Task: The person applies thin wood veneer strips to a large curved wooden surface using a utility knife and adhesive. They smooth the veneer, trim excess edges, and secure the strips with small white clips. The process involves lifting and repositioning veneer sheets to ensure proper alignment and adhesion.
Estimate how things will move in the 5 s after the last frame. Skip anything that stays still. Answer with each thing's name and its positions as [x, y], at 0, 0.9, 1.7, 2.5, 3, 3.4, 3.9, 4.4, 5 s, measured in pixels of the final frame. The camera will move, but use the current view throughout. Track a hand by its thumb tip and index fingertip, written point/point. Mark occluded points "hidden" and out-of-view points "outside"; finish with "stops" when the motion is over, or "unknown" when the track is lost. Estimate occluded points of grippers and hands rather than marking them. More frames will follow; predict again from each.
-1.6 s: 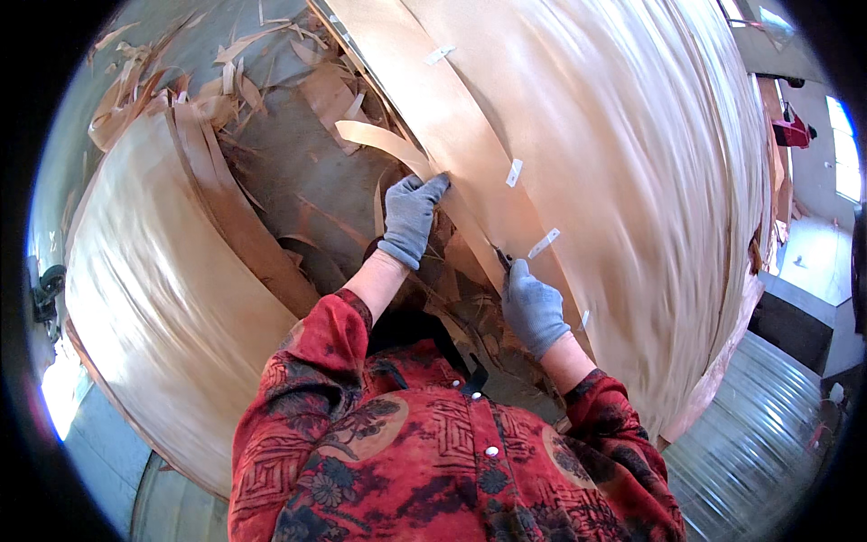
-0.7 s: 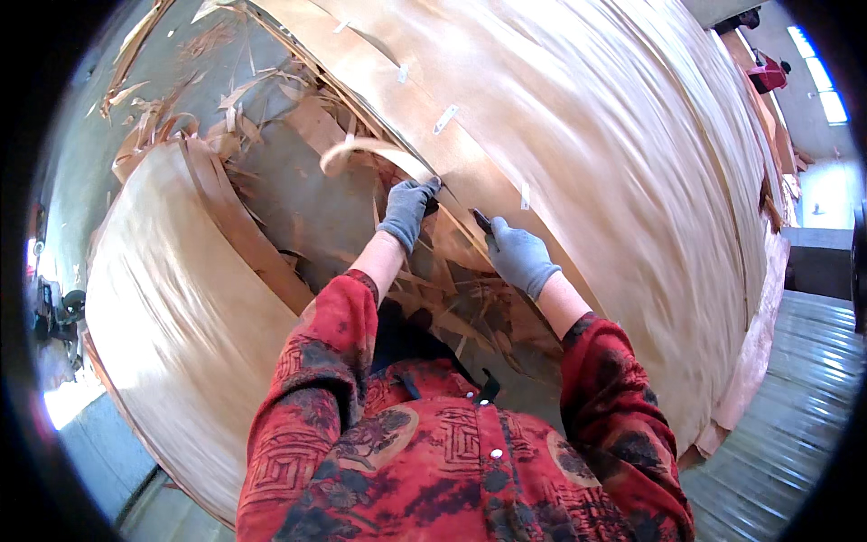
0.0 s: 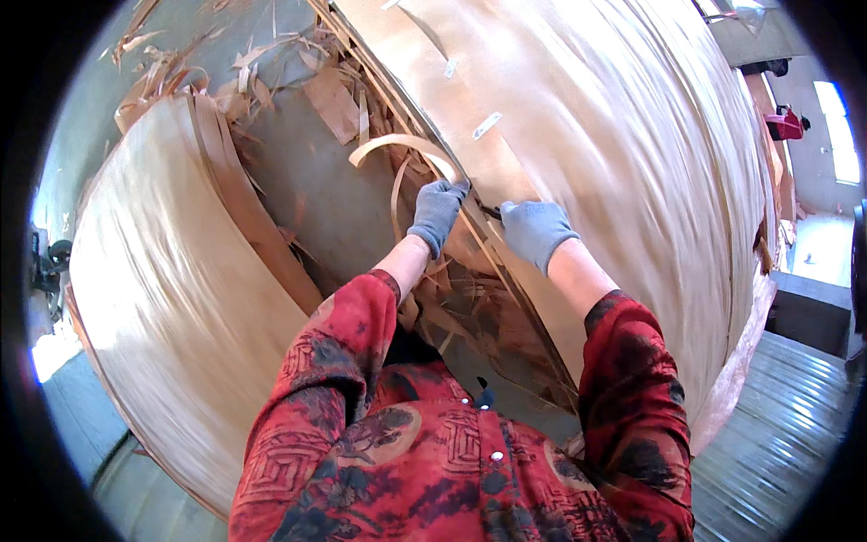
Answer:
black utility knife: [492, 213] [548, 311] [570, 457] [566, 467] outside outside outside [608, 506] [699, 424]
narrow veneer strip: [427, 149] [467, 212] [431, 302] [569, 453] outside outside hidden hidden hidden
left hand: [465, 182]/[462, 198] [496, 232]/[490, 232] [381, 225]/[381, 238] [544, 449]/[544, 443] [624, 393]/[649, 385] [630, 375]/[650, 366] [664, 421]/[682, 416] [635, 437]/[648, 427] [667, 436]/[677, 436]
right hand: [512, 221]/[516, 220] [561, 327]/[562, 320] [579, 466]/[578, 464] [556, 461]/[551, 462] outside outside outside [605, 506]/[603, 505] [694, 418]/[695, 414]

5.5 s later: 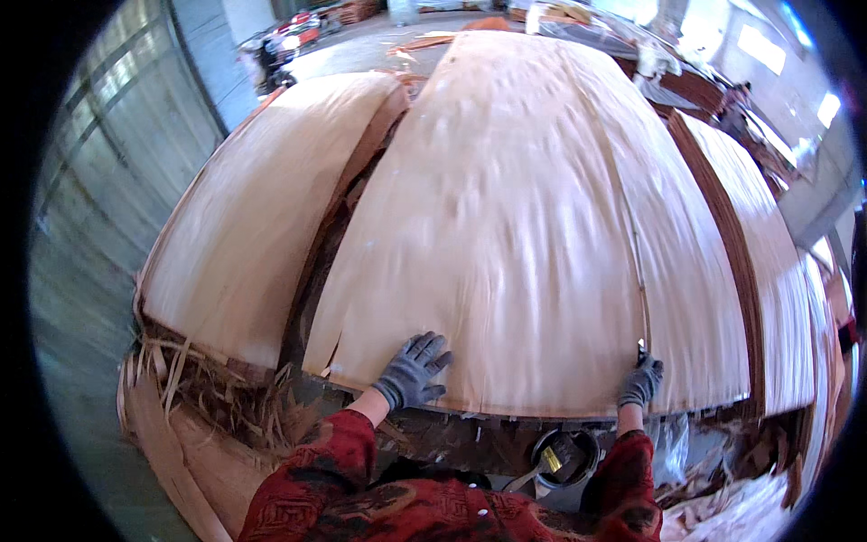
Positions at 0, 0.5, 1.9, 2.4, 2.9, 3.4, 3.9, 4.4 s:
black utility knife: [642, 354] [664, 412] [544, 414] [536, 312] [559, 347] stops
small white tape strip: hidden hidden hidden hidden hidden [438, 417] [460, 440] [470, 456]
left hand: [444, 388]/[449, 352] [356, 354]/[320, 336] [314, 362]/[300, 366] [334, 372]/[301, 363] [325, 390]/[300, 387] [327, 408]/[293, 399] [319, 414]/[290, 404] [447, 447]/[452, 439]
right hand: [644, 364]/[648, 357] [646, 415]/[653, 401] [535, 422]/[537, 425] [548, 327]/[560, 305] [497, 441]/[504, 430] [457, 415]/[458, 412] [470, 412]/[466, 412] [472, 463]/[480, 432]

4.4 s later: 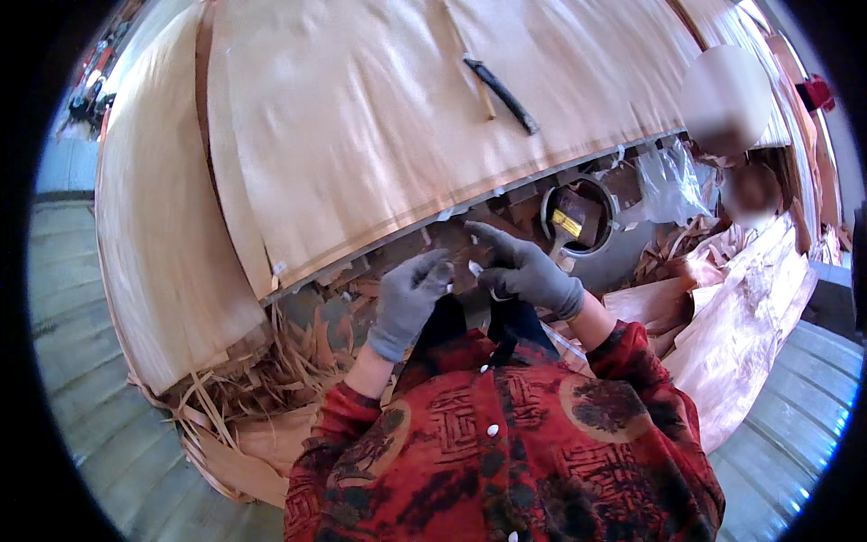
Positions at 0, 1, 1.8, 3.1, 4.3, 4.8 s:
small white tape strip: [475, 270] [579, 209] [574, 189] hidden [271, 268] [278, 264]
left hand: [443, 273]/[443, 261] [571, 208]/[566, 214] [555, 211]/[556, 214] [296, 296]/[257, 290] [283, 265]/[229, 281] [289, 264]/[244, 262]
right hand: [482, 277]/[469, 234] [581, 246]/[599, 211] [579, 225]/[563, 215] [282, 259]/[301, 250] [287, 253]/[301, 244] [288, 253]/[299, 246]

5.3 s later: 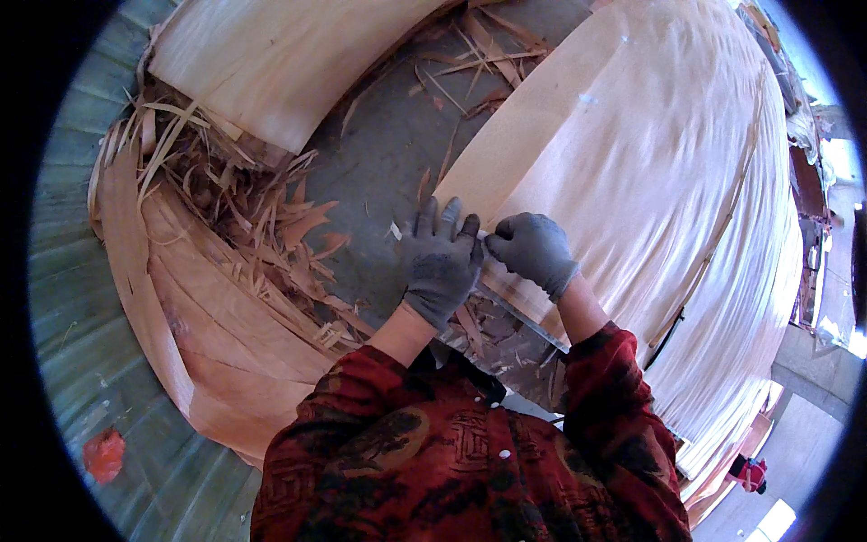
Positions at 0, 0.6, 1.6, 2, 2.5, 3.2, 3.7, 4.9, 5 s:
black utility knife: [664, 339] [664, 339] [664, 339] [664, 339] [662, 312] [660, 371] hidden hidden hidden
long thin bamboo stick: [726, 221] [726, 221] [726, 221] [726, 221] [726, 221] [673, 423] [742, 377] [736, 338] [737, 338]
left hand: [477, 243]/[473, 221] [480, 223]/[424, 159] [476, 237]/[477, 184] [515, 251]/[525, 199] [493, 233]/[509, 185] [492, 264]/[437, 235] [457, 265]/[399, 253] [422, 209]/[349, 201] [424, 200]/[363, 180]
right hand: [493, 239]/[501, 245] [490, 261]/[500, 258] [551, 232]/[575, 239] [629, 319]/[630, 321] [654, 325]/[660, 327] [653, 374]/[643, 370] [608, 445]/[600, 440] [603, 426]/[599, 422] [604, 427]/[600, 424]

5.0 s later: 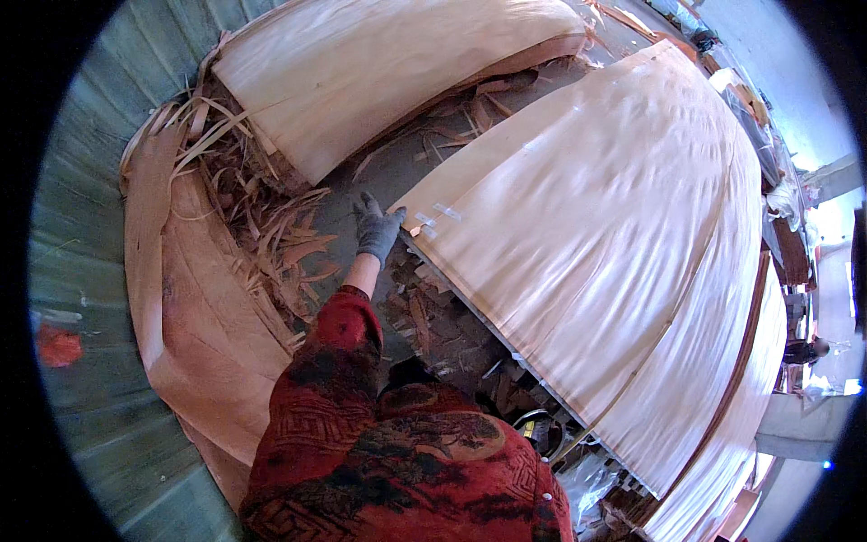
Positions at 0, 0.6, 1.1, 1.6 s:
large taped veneer sheet: [616, 255] [621, 250] [674, 282] [664, 303]
long thin bamboo stick: [669, 322] [663, 344] [600, 403] hidden
left hand: [403, 211]/[363, 190] [420, 221]/[429, 204] [641, 347]/[658, 328] [644, 433]/[653, 415]
right hand: [551, 457]/[547, 455] [551, 484]/[551, 481] [552, 452]/[549, 450] [557, 445]/[567, 436]

